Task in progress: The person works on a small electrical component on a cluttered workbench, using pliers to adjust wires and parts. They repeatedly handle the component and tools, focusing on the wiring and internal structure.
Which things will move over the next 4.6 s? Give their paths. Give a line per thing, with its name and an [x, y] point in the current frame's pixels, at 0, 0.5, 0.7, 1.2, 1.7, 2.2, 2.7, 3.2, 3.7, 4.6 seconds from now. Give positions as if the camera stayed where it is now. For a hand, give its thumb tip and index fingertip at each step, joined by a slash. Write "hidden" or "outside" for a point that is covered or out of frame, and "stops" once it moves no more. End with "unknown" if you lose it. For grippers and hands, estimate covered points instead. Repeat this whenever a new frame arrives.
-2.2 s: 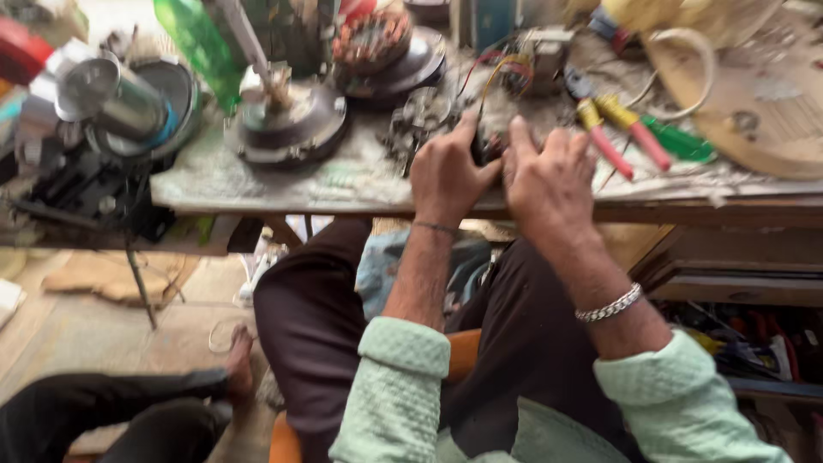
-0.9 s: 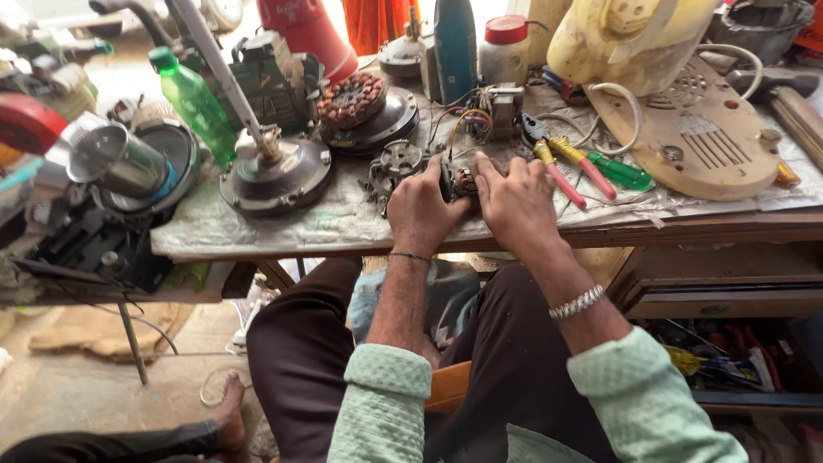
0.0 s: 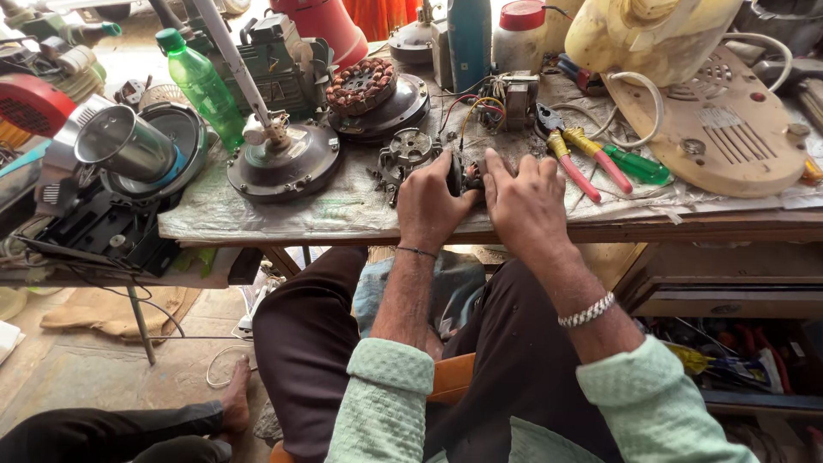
brown abrasive block: [487, 166] [480, 157] [485, 155] [495, 168] [528, 152] [529, 152] [529, 154] [527, 153] [527, 153] [483, 153]
left hand: [474, 192]/[451, 164] [472, 190]/[452, 155] [470, 193]/[446, 152] [467, 195]/[446, 150] [480, 192]/[448, 146] [473, 203]/[457, 156] [479, 194]/[451, 151] [478, 197]/[450, 145] [477, 202]/[466, 163] [478, 195]/[459, 154]
right hand: [485, 176]/[490, 150] [481, 163]/[482, 149] [481, 157]/[480, 150] [494, 174]/[497, 156] [536, 157]/[537, 135] [536, 154]/[539, 132] [532, 156]/[536, 133] [532, 156]/[535, 135] [531, 157]/[535, 134] [489, 155]/[489, 140]

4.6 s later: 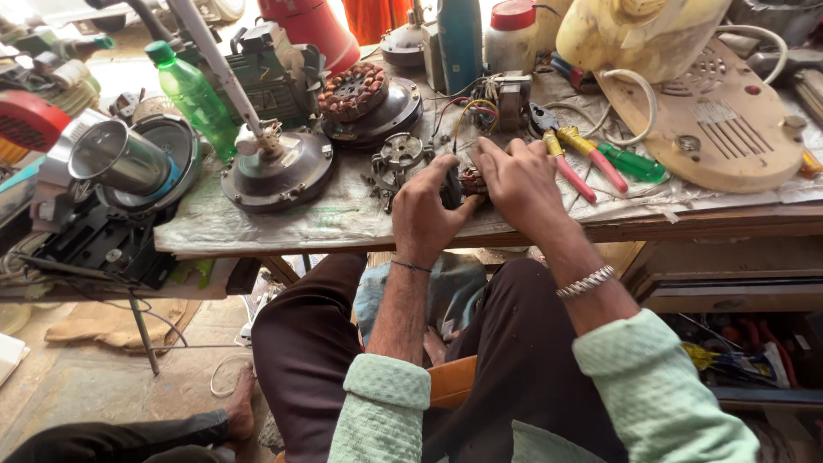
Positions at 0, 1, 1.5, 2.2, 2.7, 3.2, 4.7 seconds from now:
brown abrasive block: [478, 154] [477, 159] [474, 161] [467, 161] [469, 163] [470, 165] [565, 149]
right hand: [484, 156]/[484, 141] [474, 164]/[477, 147] [476, 174]/[480, 153] [464, 166]/[469, 150] [467, 162]/[467, 151] [471, 166]/[472, 154] [565, 149]/[575, 118]

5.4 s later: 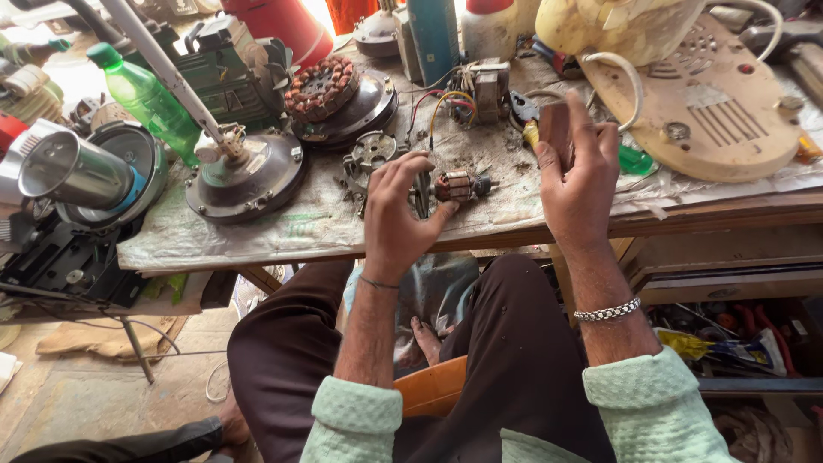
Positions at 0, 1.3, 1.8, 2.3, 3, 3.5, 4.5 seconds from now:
brown abrasive block: [556, 131] [502, 174] [502, 156] [496, 161] [500, 179] [498, 174] [574, 115]
pliers with red and yellow handles: [531, 130] [531, 130] [531, 130] [531, 130] [531, 130] [531, 130] [535, 174]
left hand: [454, 203]/[430, 158] [476, 200]/[460, 174] [479, 194]/[466, 169] [470, 188]/[457, 167] [473, 204]/[463, 189] [478, 201]/[464, 179] [477, 186]/[461, 167]
right hand: [537, 142]/[569, 92] [493, 170]/[504, 164] [497, 167]/[509, 134] [491, 170]/[504, 125] [495, 188]/[509, 145] [490, 187]/[508, 150] [557, 191]/[553, 126]

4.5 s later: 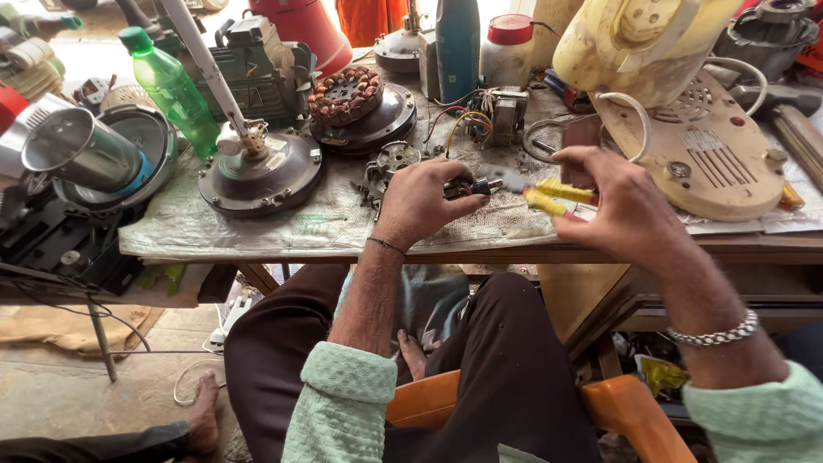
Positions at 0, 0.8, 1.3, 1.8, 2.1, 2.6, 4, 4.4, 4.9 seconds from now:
copper-wound motor armature: [458, 189] [458, 194] [471, 205] [473, 211] [480, 207] [474, 206] [472, 198] stops
brown abrasive block: [580, 145] [532, 142] [561, 112] [567, 106] [570, 106] [547, 126] [512, 190] stops
pliers with red and yellow handles: [553, 195] [519, 187] [513, 184] [521, 181] [534, 177] [523, 205] [504, 179] stops
left hand: [484, 203]/[468, 185] [481, 212]/[471, 185] [482, 228]/[481, 200] [484, 231]/[484, 209] [493, 229]/[490, 206] [490, 226]/[486, 201] [485, 222]/[476, 195] stops
right hand: [559, 215]/[560, 154] [522, 171]/[501, 158] [512, 173]/[536, 124] [530, 169]/[542, 119] [537, 162]/[541, 122] [517, 176]/[528, 144] [518, 189]/[526, 162] [499, 194]/[508, 164] [503, 191]/[510, 165]

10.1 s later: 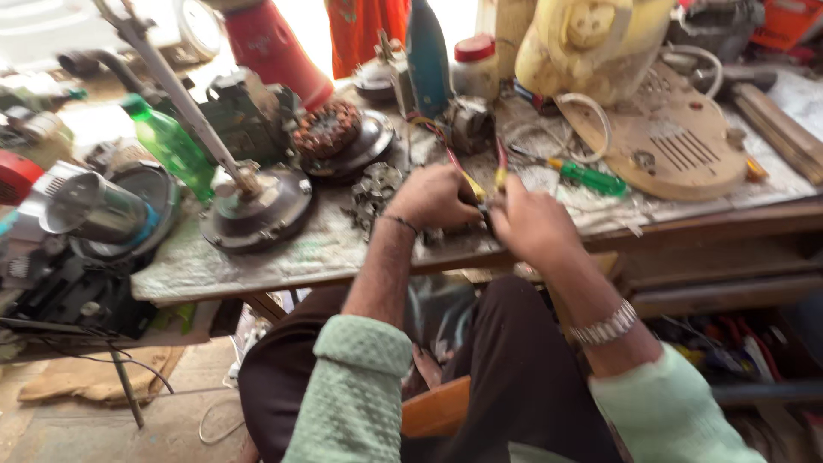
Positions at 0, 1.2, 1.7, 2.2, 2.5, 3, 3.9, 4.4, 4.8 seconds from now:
brown abrasive block: [498, 203] [553, 166] [511, 196] [503, 206] [505, 207] [500, 203] stops
right hand: [493, 206]/[511, 192] [561, 151]/[528, 129] [504, 191]/[509, 164] [495, 207]/[507, 186] stops

